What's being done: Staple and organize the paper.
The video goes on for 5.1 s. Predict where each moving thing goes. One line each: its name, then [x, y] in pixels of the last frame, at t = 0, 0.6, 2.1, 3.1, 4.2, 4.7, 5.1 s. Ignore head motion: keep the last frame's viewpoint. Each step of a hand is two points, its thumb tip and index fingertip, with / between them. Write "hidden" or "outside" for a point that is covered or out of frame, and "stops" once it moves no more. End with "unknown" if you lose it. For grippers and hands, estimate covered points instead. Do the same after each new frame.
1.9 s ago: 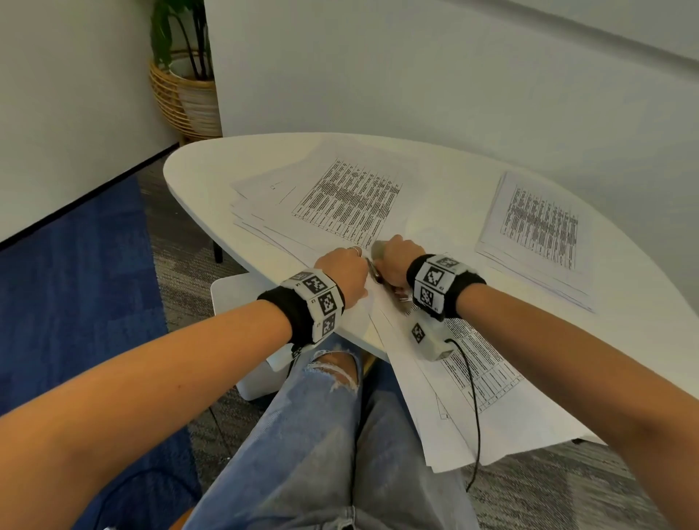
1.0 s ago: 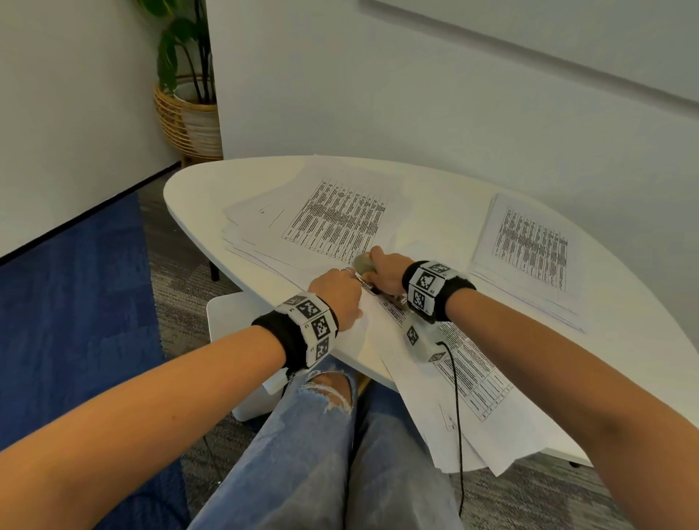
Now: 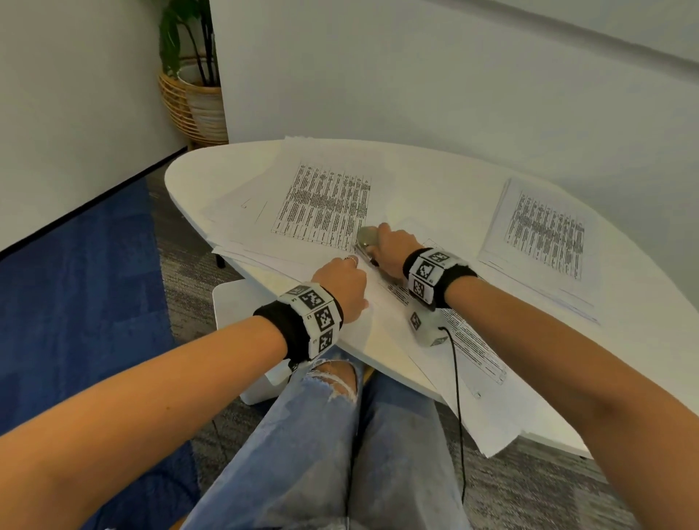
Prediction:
beige stapler: [371, 243] [401, 240] [454, 295] [454, 295] [525, 298] [489, 286] [489, 301]
set of printed sheets: [448, 333] [447, 310] [447, 310] [447, 310] [444, 305] [455, 267] [464, 220]
left hand: [369, 294]/[354, 280] [395, 261]/[368, 231] [237, 300]/[227, 294] [344, 253]/[347, 233] [357, 271]/[366, 242] [408, 162]/[409, 149] [427, 64]/[423, 46]
right hand: [372, 248]/[380, 238] [405, 256]/[404, 230] [498, 339]/[511, 309] [467, 327]/[478, 300] [536, 319]/[543, 319] [479, 294]/[486, 269] [490, 210]/[508, 187]

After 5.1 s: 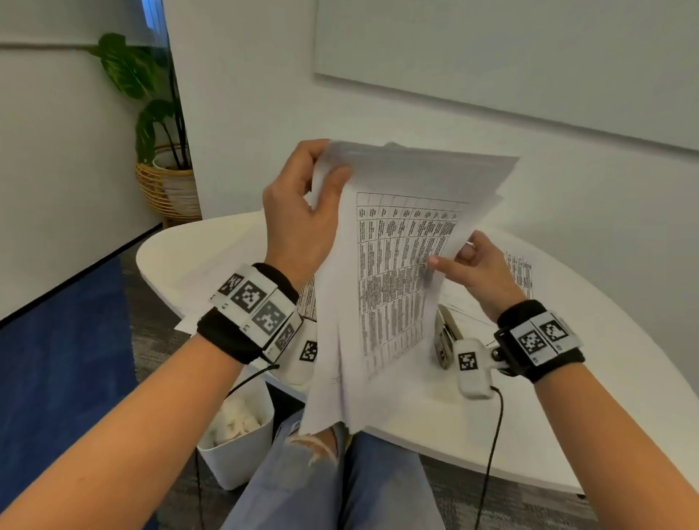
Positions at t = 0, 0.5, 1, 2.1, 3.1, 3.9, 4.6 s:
beige stapler: [446, 335] [446, 335] [446, 335] [446, 335] [528, 298] [557, 286] [570, 284]
set of printed sheets: [395, 279] [411, 252] [420, 312] [412, 261] [364, 335] [397, 390] [393, 362]
left hand: [345, 162]/[340, 150] [357, 241]/[349, 227] [404, 209]/[382, 184] [377, 271]/[364, 269] [341, 301]/[330, 279] [399, 341]/[398, 319] [388, 302]/[376, 305]
right hand: [428, 264]/[444, 242] [457, 255]/[466, 238] [493, 247]/[508, 217] [444, 285]/[450, 288] [503, 313]/[534, 302] [576, 260]/[551, 266] [585, 258]/[573, 265]

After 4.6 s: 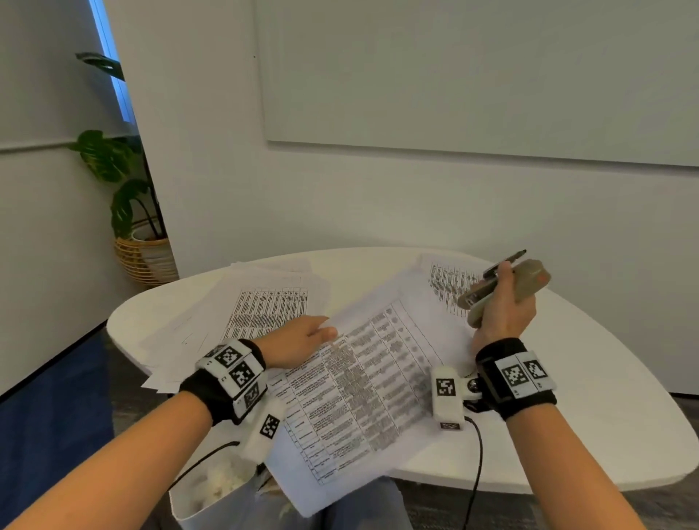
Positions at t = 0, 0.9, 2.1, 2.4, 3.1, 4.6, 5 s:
beige stapler: [503, 288] [478, 274] [519, 275] [518, 277] [435, 350] [436, 364] [436, 364]
set of printed sheets: [355, 388] [388, 281] [369, 365] [372, 372] [351, 241] [458, 291] [454, 295]
set of printed sheets: [265, 311] [265, 311] [265, 311] [265, 311] [265, 311] [265, 311] [277, 276]
left hand: [338, 329]/[332, 334] [337, 262]/[332, 247] [388, 314]/[383, 308] [393, 327]/[387, 322] [325, 211]/[332, 210] [251, 355]/[220, 339] [255, 356]/[199, 341]
right hand: [501, 262]/[495, 271] [434, 268]/[454, 263] [522, 239]/[511, 250] [528, 239]/[505, 257] [432, 361]/[443, 347] [498, 334]/[495, 326] [478, 309]/[485, 302]

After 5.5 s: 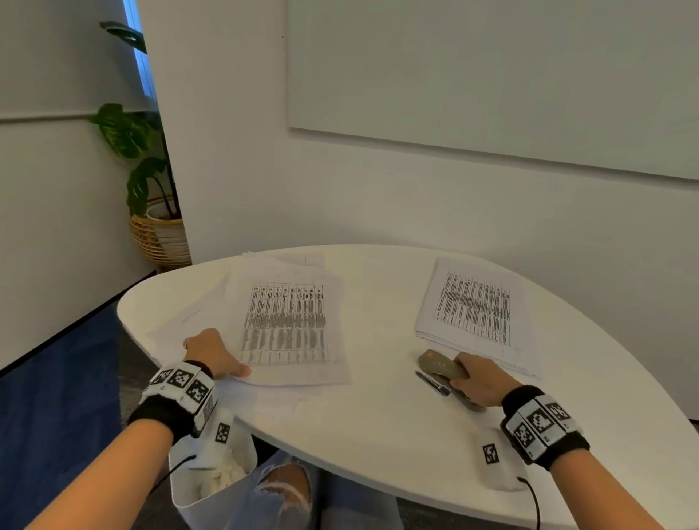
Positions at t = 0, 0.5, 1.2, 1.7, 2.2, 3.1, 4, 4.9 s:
beige stapler: [449, 376] [449, 373] [423, 359] [401, 354] [393, 348] [383, 338] [390, 332] [399, 356]
set of printed sheets: [284, 322] [334, 367] [389, 415] [404, 429] [395, 421] [383, 419] [380, 423] [385, 417]
left hand: [252, 369]/[218, 342] [306, 386]/[303, 359] [364, 388]/[356, 355] [364, 412]/[369, 358] [364, 412]/[372, 359] [358, 413]/[365, 361] [357, 408]/[370, 360] [363, 401]/[353, 349]
right hand: [451, 377]/[453, 372] [453, 375]/[455, 371] [424, 356]/[425, 355] [388, 350]/[400, 338] [391, 344]/[392, 333] [379, 333]/[382, 324] [379, 328]/[394, 324] [392, 353]/[400, 343]

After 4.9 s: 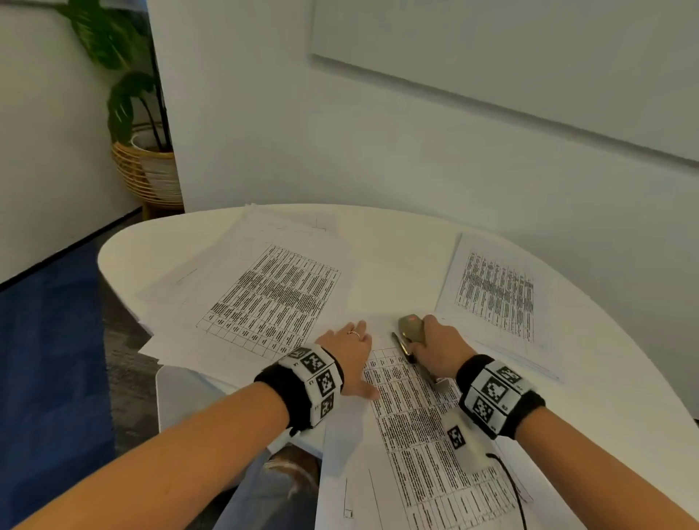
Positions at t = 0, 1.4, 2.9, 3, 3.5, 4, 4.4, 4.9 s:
beige stapler: [414, 340] [391, 330] [381, 326] [379, 327] [370, 321] [368, 307] [395, 330] [399, 361]
set of printed sheets: [424, 437] [420, 441] [419, 437] [419, 436] [413, 435] [407, 433] [408, 429] [424, 434]
left hand: [380, 394]/[369, 332] [373, 409]/[368, 331] [372, 403]/[356, 342] [372, 406]/[356, 333] [370, 408]/[354, 335] [370, 406]/[354, 336] [376, 383]/[356, 336] [395, 389]/[386, 377]
right hand: [413, 342]/[421, 330] [385, 326]/[401, 330] [377, 331]/[387, 314] [378, 331]/[386, 315] [375, 327]/[379, 311] [367, 308]/[381, 304] [388, 328]/[396, 317] [402, 378]/[388, 350]

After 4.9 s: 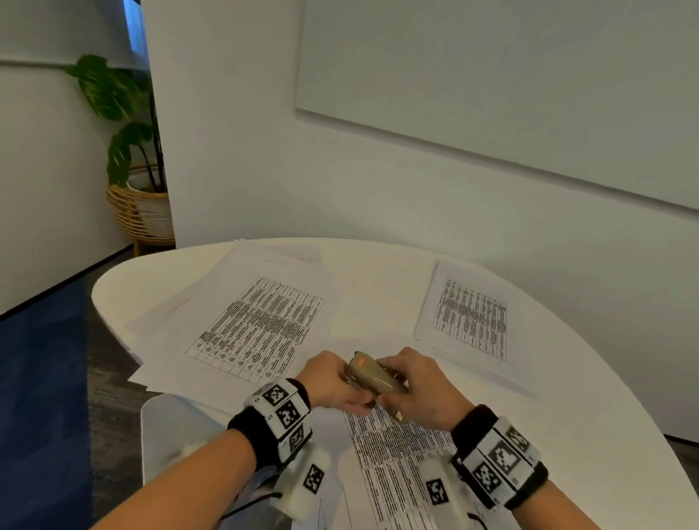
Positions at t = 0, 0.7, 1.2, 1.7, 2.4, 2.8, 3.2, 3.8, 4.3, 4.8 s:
beige stapler: [377, 380] [402, 407] [402, 407] [402, 407] [415, 441] [509, 493] outside stops
set of printed sheets: [399, 454] [399, 454] [399, 454] [399, 454] [390, 453] [394, 443] [345, 363] [386, 346] [422, 328] [415, 323]
left hand: [373, 407]/[365, 397] [241, 337]/[248, 341] [144, 433]/[163, 428] [200, 429]/[210, 419] [346, 506]/[328, 493] [321, 463]/[315, 440] [287, 393]/[289, 375] [318, 388]/[323, 366] [337, 359]/[348, 339] [383, 295]/[371, 278]
right hand: [378, 395]/[366, 370] [472, 405]/[470, 390] [495, 471]/[498, 435] [495, 472]/[497, 438] [420, 439]/[413, 402] [505, 457]/[503, 434] [513, 413]/[517, 392] [424, 374]/[446, 372] [462, 363]/[463, 350] [470, 319]/[481, 306]

